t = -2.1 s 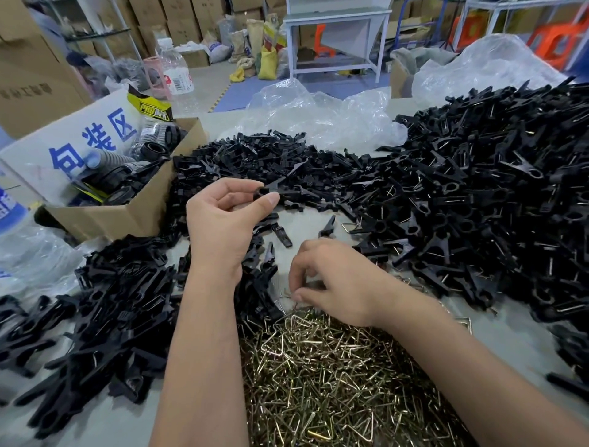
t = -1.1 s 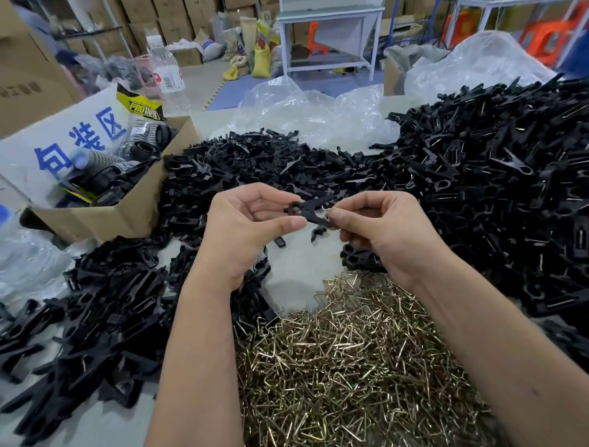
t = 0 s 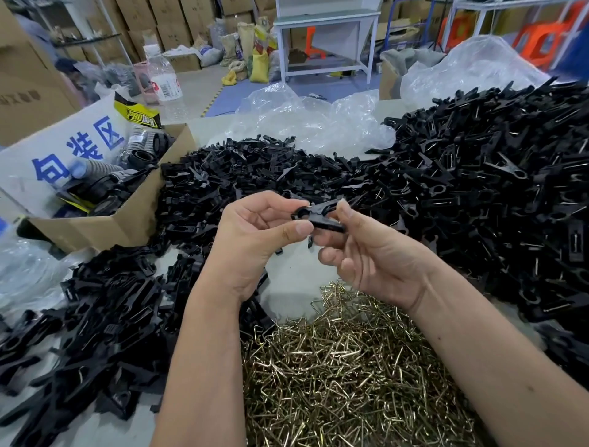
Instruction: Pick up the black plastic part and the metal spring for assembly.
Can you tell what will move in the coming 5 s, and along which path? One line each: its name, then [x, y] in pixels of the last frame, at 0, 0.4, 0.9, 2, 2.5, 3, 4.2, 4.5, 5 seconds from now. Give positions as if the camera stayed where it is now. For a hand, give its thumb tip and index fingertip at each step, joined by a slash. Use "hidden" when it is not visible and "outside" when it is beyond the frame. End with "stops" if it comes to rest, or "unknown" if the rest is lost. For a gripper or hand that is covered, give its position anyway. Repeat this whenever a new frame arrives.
black plastic clip: [318, 216] [326, 219] [350, 196] hidden hidden hidden hidden hidden hidden
black plastic clip half: [274, 245] [274, 245] [274, 245] [287, 257] [306, 229] [316, 233] [319, 235] [302, 227] [293, 216]
black plastic clip half: hidden hidden hidden [322, 218] [322, 212] [324, 213] [322, 221] [302, 217] [290, 206]
black clip with spring: hidden hidden [326, 276] [326, 276] [326, 276] [326, 276] [326, 276] [326, 276] [343, 263]
black clip with spring: hidden hidden hidden hidden [363, 281] [363, 281] [363, 281] [363, 281] [378, 283]
left hand: [316, 231]/[307, 209] [316, 238]/[307, 219] [301, 220]/[291, 212] [298, 245]/[285, 225] [324, 236]/[311, 215] [324, 238]/[314, 209] [318, 223]/[317, 203] [303, 218]/[300, 209] [286, 208]/[281, 208]
right hand: [339, 212]/[311, 218] [343, 215]/[314, 204] [340, 204]/[332, 196] [326, 220]/[324, 225] [335, 218]/[330, 211] [328, 215]/[331, 208] [329, 227]/[331, 221] [338, 255]/[331, 239] [342, 278]/[323, 245]

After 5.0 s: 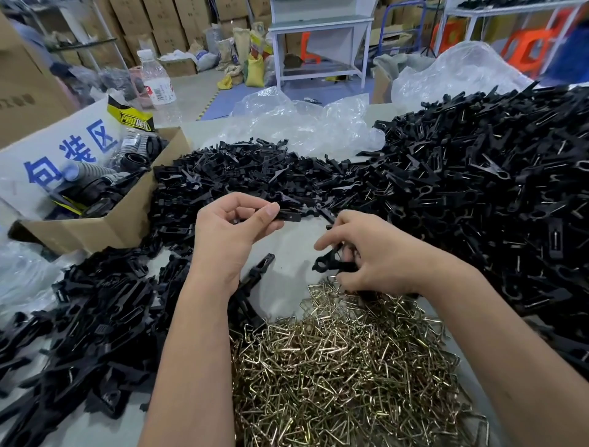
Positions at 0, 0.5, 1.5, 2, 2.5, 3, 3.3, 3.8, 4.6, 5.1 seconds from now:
black plastic clip half: [282, 216] [277, 207] [272, 202] [276, 202] [298, 212] [309, 220] [309, 226] [311, 227] [311, 220] [318, 223]
black plastic clip half: [280, 206] hidden hidden [274, 195] [296, 202] [308, 209] [310, 215] [310, 217] [311, 209] [317, 213]
black clip with spring: [332, 262] [357, 191] hidden hidden hidden hidden hidden hidden hidden hidden
black clip with spring: [366, 281] [345, 230] hidden hidden hidden hidden hidden hidden hidden hidden
brass wire spring: hidden hidden [317, 295] [323, 248] [328, 217] [323, 210] [318, 221] [317, 222] [314, 214] [320, 219]
left hand: [276, 208]/[271, 208] [274, 203]/[263, 205] [272, 203]/[261, 195] [277, 209]/[264, 199] [294, 224]/[283, 205] [307, 233]/[294, 214] [307, 238]/[297, 218] [310, 239]/[299, 220] [308, 239]/[271, 210] [315, 238]/[279, 211]
right hand: [331, 277]/[313, 245] [353, 207]/[352, 178] [318, 297]/[321, 289] [329, 250]/[322, 249] [330, 225]/[324, 218] [325, 211]/[321, 193] [320, 227]/[320, 219] [313, 216]/[327, 217] [324, 208]/[293, 200] [333, 213]/[308, 206]

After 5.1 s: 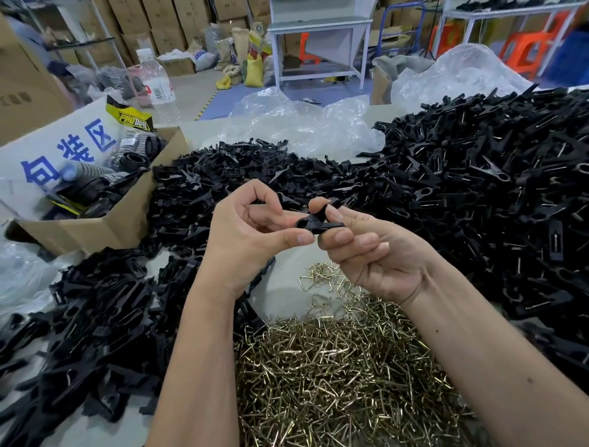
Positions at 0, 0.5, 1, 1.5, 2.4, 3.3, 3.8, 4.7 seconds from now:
black plastic clip half: [264, 269] [262, 267] [257, 262] [287, 293] stops
black plastic clip half: hidden hidden [270, 223] [281, 217] [304, 215] [302, 205] [301, 210] [299, 221]
black plastic clip half: hidden hidden hidden [300, 230] [318, 209] [315, 198] [312, 205] [305, 217]
left hand: [317, 240]/[280, 212] [280, 284]/[261, 262] [274, 241]/[260, 235] [283, 223]/[280, 227] [310, 221]/[312, 223] [315, 220]/[310, 219] [313, 222]/[310, 227] [309, 236]/[313, 236]
right hand: [335, 214]/[310, 207] [353, 212]/[372, 163] [259, 302]/[258, 307] [302, 244]/[304, 229] [330, 212]/[326, 211] [323, 209]/[324, 208] [320, 219]/[320, 217] [307, 224]/[304, 194]

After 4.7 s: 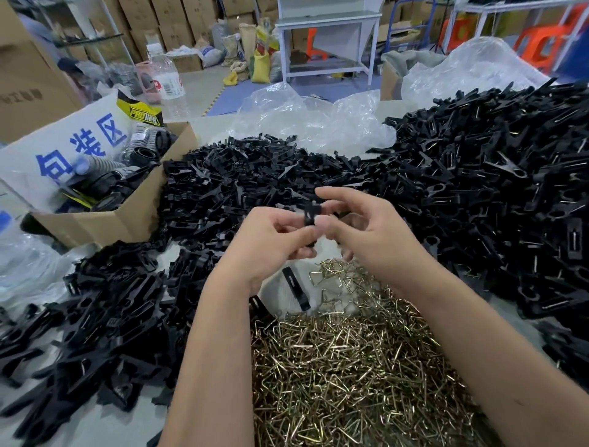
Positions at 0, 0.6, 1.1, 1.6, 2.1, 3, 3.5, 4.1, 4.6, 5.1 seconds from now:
black plastic clip half: [309, 217] [331, 216] [303, 216] [307, 221] [324, 231] [324, 236] [325, 230] [339, 232] [340, 235] hidden
black plastic clip half: [316, 212] [327, 206] [294, 207] [301, 210] [320, 221] [322, 226] [321, 221] [338, 220] [336, 227] hidden
brass wire spring: hidden hidden [322, 292] [342, 210] [332, 223] [331, 231] [331, 224] [342, 226] hidden hidden
left hand: [319, 231]/[323, 231] [329, 235]/[315, 219] [302, 229]/[286, 224] [305, 236]/[292, 223] [319, 247]/[312, 226] [322, 252]/[314, 235] [324, 243]/[316, 221] [335, 249]/[313, 224] [336, 250]/[317, 217] [296, 295]/[312, 275]
right hand: [318, 219]/[315, 189] [328, 230]/[333, 213] [311, 291]/[312, 277] [347, 208]/[342, 202] [331, 219]/[341, 217] [326, 226]/[342, 223] [332, 218]/[331, 227] [358, 219]/[320, 216] [341, 217]/[333, 217] [383, 188]/[406, 137]

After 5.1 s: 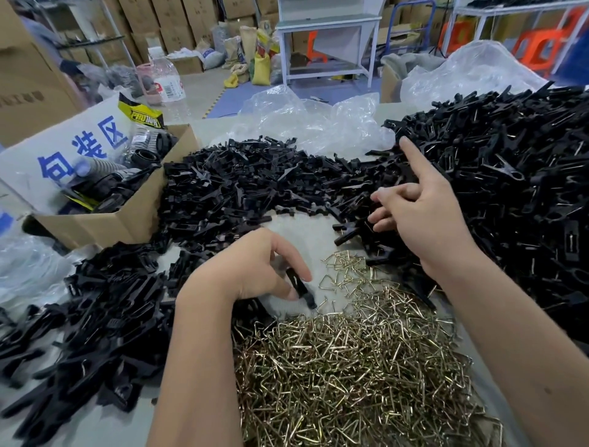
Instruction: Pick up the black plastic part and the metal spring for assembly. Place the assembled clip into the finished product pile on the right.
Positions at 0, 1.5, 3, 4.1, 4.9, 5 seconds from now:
black plastic clip half: [301, 288] [239, 251] hidden hidden hidden hidden
bunch of black clip parts: [122, 316] [127, 297] hidden hidden hidden hidden
black plastic clip half: hidden hidden [241, 203] [256, 212] [284, 203] [299, 212]
black plastic clip half: hidden hidden hidden [303, 251] [328, 199] [328, 202]
left hand: [296, 296]/[311, 277] [213, 239]/[211, 232] [240, 207]/[239, 203] [243, 215]/[247, 211] [288, 219]/[278, 194] [301, 221]/[292, 200]
right hand: [383, 191]/[405, 140] [276, 198]/[263, 196] [296, 194]/[291, 203] [303, 257]/[295, 244] [322, 210]/[321, 201] [326, 214]/[320, 204]

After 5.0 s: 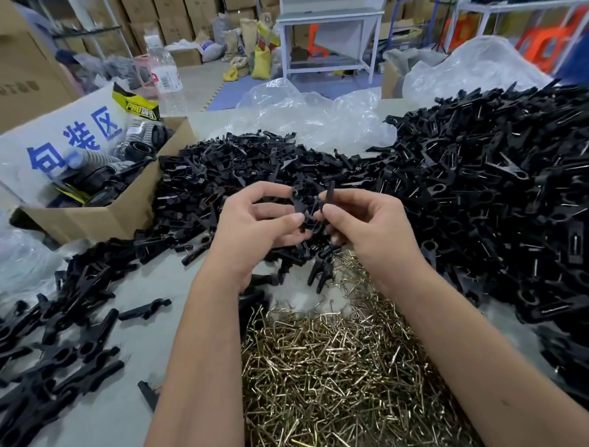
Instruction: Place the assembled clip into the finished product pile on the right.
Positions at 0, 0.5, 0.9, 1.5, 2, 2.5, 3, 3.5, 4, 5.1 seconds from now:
black plastic clip half: [298, 208] [310, 204] [313, 203] [314, 211] [319, 214] [322, 223] [304, 218] [315, 220] [317, 224] [321, 229]
black plastic clip half: [329, 199] [326, 204] [337, 196] [323, 209] [326, 213] [324, 214] [299, 207] [315, 208] [317, 212] [322, 218]
brass wire spring: hidden hidden hidden hidden hidden hidden [334, 279] [334, 207] [326, 217] [328, 222]
left hand: [300, 218]/[292, 196] [310, 214]/[309, 195] [311, 212]/[310, 193] [313, 215]/[310, 198] [323, 219]/[316, 204] [330, 230]/[310, 215] [314, 229]/[293, 211] [321, 232]/[302, 212] [322, 238]/[305, 220] [323, 232]/[284, 207]
right hand: [326, 212]/[320, 201] [328, 216]/[320, 195] [330, 203]/[325, 202] [329, 214]/[327, 202] [332, 210]/[326, 200] [337, 208]/[350, 224] [331, 278]/[343, 273] [337, 209]/[340, 206] [328, 211]/[335, 216] [343, 234]/[301, 212]

